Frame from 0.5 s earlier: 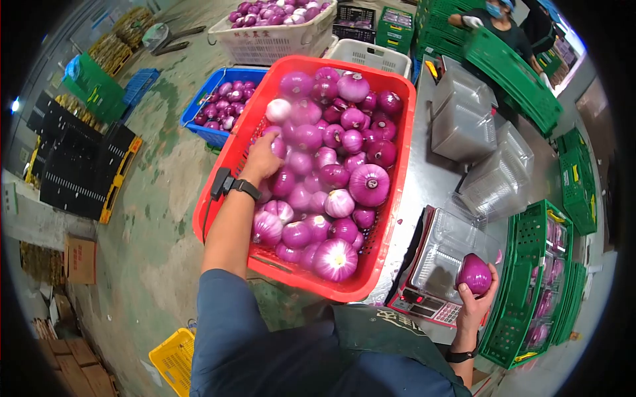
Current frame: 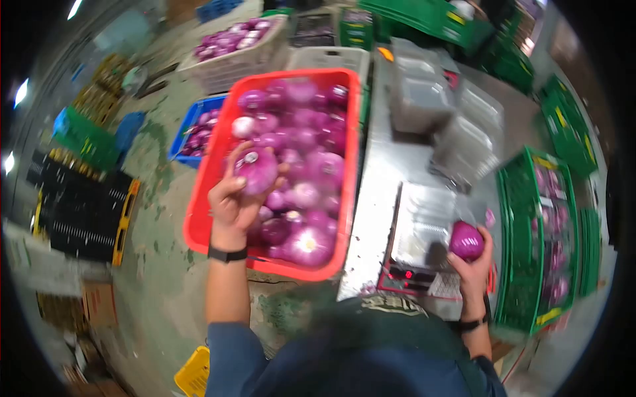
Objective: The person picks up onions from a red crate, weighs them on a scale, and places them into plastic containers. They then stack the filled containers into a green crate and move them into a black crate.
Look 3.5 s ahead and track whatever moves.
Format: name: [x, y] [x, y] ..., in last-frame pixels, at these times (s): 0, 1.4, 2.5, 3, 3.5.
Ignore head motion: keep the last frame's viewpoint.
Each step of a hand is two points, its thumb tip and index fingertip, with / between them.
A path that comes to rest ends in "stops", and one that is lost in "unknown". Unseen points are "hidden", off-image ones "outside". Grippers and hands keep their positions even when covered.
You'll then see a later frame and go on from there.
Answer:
dark purple onion: [466, 241] [450, 243] [553, 243] [561, 261] [567, 221]
pale purple onion: [255, 171] [421, 248] [533, 253] [548, 262] [553, 220]
clear plastic clamshell container: [425, 228] [432, 225] [542, 239] [555, 259] [557, 221]
left hand: [242, 183]/[254, 142] [403, 259]/[394, 249] [462, 287]/[468, 270] [284, 231]/[270, 226] [265, 229]/[254, 226]
right hand: [451, 256]/[477, 227] [466, 204]/[471, 197] [556, 259]/[560, 255] [563, 263]/[565, 268] [553, 236]/[561, 230]

